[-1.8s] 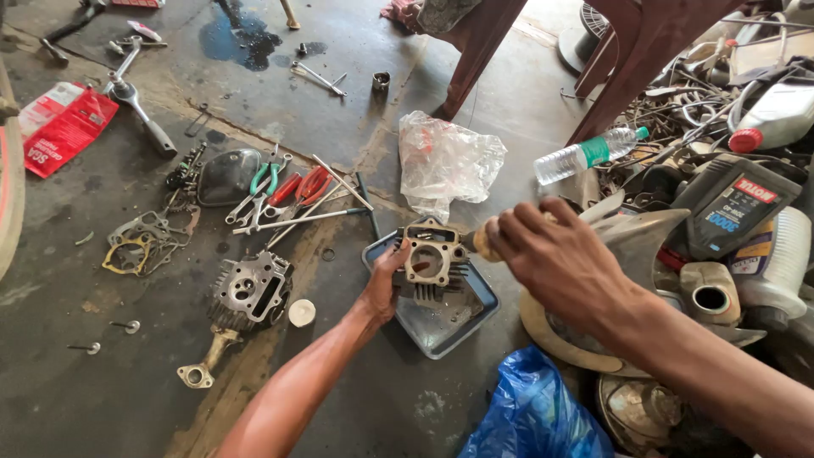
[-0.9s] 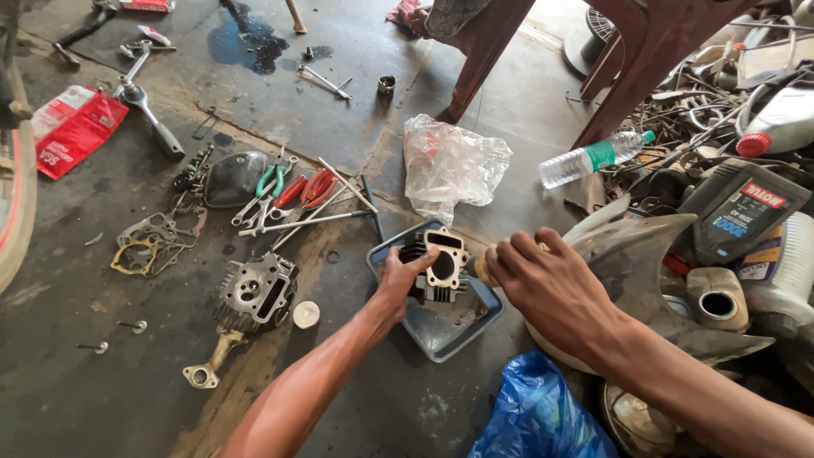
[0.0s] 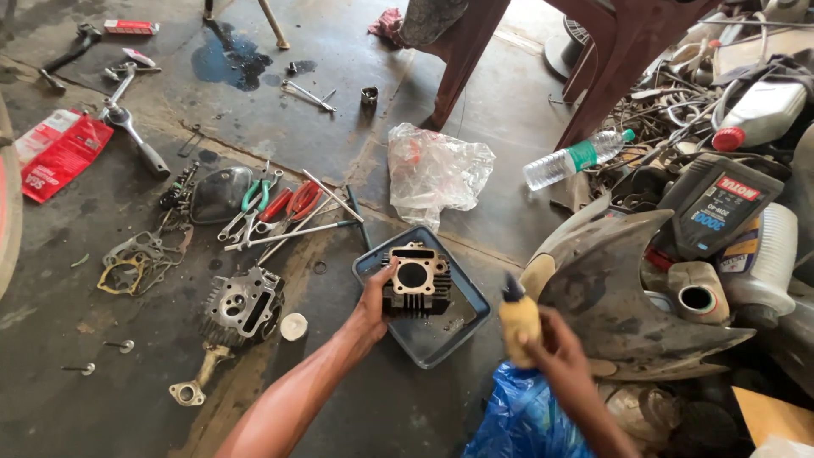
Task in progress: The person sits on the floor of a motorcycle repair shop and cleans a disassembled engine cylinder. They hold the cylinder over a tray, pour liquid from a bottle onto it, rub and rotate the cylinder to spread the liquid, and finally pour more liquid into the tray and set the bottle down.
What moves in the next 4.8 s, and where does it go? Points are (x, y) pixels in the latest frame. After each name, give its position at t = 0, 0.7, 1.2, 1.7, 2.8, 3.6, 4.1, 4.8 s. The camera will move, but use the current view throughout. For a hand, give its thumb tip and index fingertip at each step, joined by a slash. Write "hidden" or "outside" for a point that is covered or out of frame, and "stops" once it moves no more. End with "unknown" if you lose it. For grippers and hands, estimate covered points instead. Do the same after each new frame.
finned engine cylinder block: (416, 280) (418, 286) (450, 283) (455, 291) (447, 309) (442, 320) (439, 330) (452, 337)
small yellow squeeze bottle with dark nozzle: (520, 326) (469, 386) hidden hidden hidden hidden hidden hidden
left hand: (394, 258)/(415, 265) (392, 269)/(412, 271) (422, 267)/(450, 270) (467, 294)/(421, 263) (440, 282)/(443, 257) (447, 300)/(449, 288) (446, 321)/(448, 298) (456, 349)/(473, 313)
right hand: (522, 336)/(522, 315) (494, 361)/(518, 331) (482, 303)/(462, 281) (488, 302)/(466, 286) (477, 319)/(464, 284) (479, 326)/(454, 307) (482, 331)/(457, 314) (487, 337)/(462, 316)

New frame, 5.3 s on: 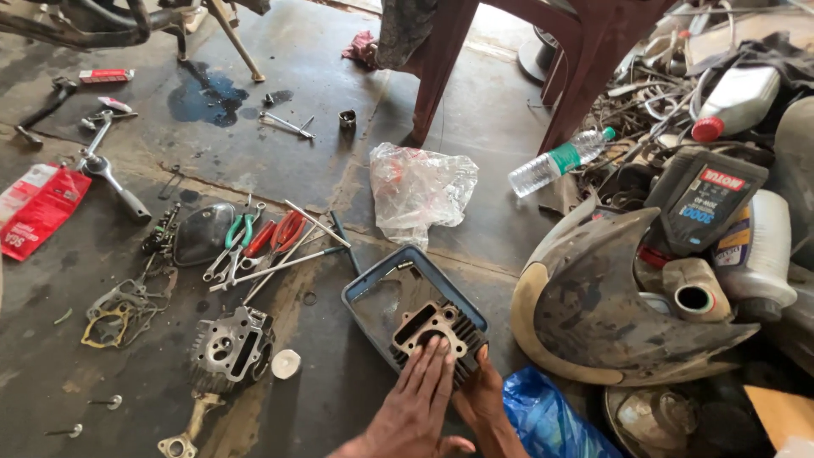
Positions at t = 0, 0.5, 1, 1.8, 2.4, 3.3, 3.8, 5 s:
finned engine cylinder block: (439, 343) (451, 338) (447, 334) (445, 336) (433, 325) (441, 337) (446, 342) (437, 333)
left hand: (470, 442)/(447, 357) (460, 373)/(443, 301) (474, 426)/(430, 352) (458, 373)/(450, 314) (469, 398)/(427, 337) (443, 407)/(406, 335) (448, 378)/(434, 317) (483, 414)/(476, 344)
right hand: (488, 346)/(457, 330) (488, 343)/(458, 326) (495, 337)/(461, 325) (477, 340)/(449, 319) (475, 334)/(446, 321) (484, 340)/(458, 327) stops

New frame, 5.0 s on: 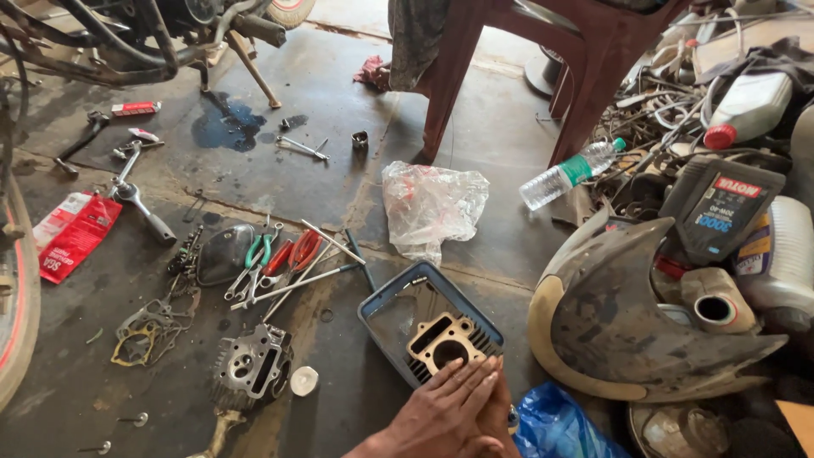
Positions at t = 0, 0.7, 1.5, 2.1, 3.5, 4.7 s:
finned engine cylinder block: (452, 355) (460, 358) (435, 361) (410, 382) (398, 364) (378, 365)
small yellow squeeze bottle with dark nozzle: hidden hidden (495, 429) (479, 430) (397, 343) (396, 347)
left hand: (499, 441)/(490, 368) (437, 413)/(431, 367) (419, 342)/(440, 350) (356, 392)/(385, 367) (353, 356)/(367, 351) (330, 358)/(366, 338)
right hand: (502, 365)/(471, 359) (506, 360)/(475, 343) (498, 342)/(476, 327) (465, 439)/(484, 405) (463, 349)/(401, 317) (459, 351)/(404, 321)

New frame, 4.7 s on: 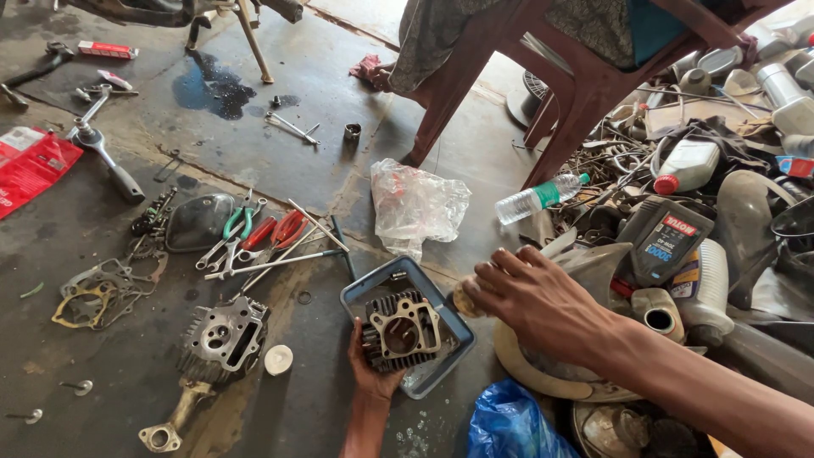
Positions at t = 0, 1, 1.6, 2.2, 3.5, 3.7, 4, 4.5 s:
finned engine cylinder block: (401, 332) (404, 326) (418, 334) (419, 335) (452, 313) (450, 323) stops
small yellow squeeze bottle with dark nozzle: (473, 295) (452, 303) (472, 307) (467, 405) stops
left hand: (357, 323)/(389, 308) (386, 304)/(401, 304) (380, 312)/(409, 305) (402, 301)/(417, 309) (403, 320)/(412, 332) (411, 287)/(392, 286) (461, 314)/(454, 289) (439, 285)/(422, 293)
right hand: (511, 307)/(465, 281) (474, 320)/(447, 292) (493, 333)/(462, 299) (450, 423)/(464, 387) (485, 325)/(462, 304) (477, 325)/(465, 301) (462, 323)/(442, 311) (459, 323)/(459, 300)

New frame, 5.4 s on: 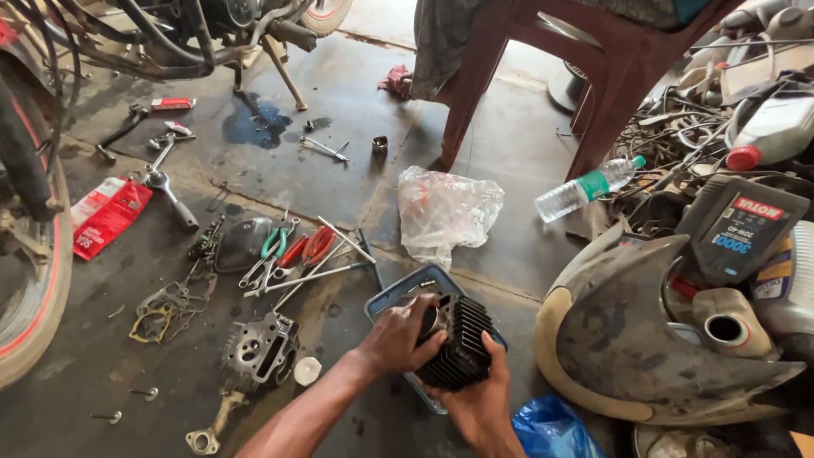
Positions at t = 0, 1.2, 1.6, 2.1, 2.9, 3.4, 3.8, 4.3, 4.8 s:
finned engine cylinder block: (455, 342) (479, 332) (482, 340) (483, 344) (485, 356) (500, 353) (489, 348) (483, 347) (478, 353)
left hand: (442, 335)/(435, 297) (448, 347)/(445, 300) (449, 342)/(448, 300) (445, 310)/(443, 324) (443, 321)/(446, 332) (469, 343)/(456, 317) (448, 362)/(462, 301) (469, 350)/(450, 304) (460, 358)/(443, 312)
right hand: (488, 336)/(446, 333) (505, 345)/(484, 328) (497, 363)/(493, 318) (486, 380)/(518, 310) (492, 400)/(514, 321) (517, 393)/(505, 340) (541, 347)/(495, 323) (524, 351)/(485, 329) (518, 350)/(479, 333)

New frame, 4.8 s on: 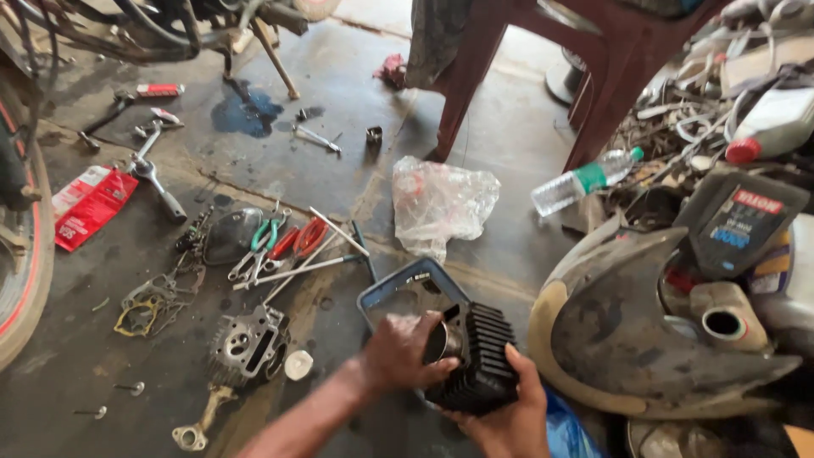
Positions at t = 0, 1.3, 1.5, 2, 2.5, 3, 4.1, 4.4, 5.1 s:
finned engine cylinder block: (474, 358) (476, 361) (474, 361) (476, 368) (492, 374) (482, 387) (467, 368) (472, 385) (490, 375)
left hand: (456, 363)/(438, 316) (449, 370)/(429, 328) (445, 378)/(433, 329) (437, 339)/(432, 339) (447, 368)/(449, 346) (428, 342)/(441, 356) (429, 328)/(424, 342) (442, 346)/(434, 351) (469, 360)/(456, 340)
right hand: (515, 355)/(474, 337) (511, 374)/(488, 352) (508, 379)/(484, 360) (488, 402)/(485, 353) (505, 422)/(514, 361) (482, 450)/(529, 359) (507, 367)/(467, 358) (500, 381)/(489, 340) (535, 369)/(501, 350)

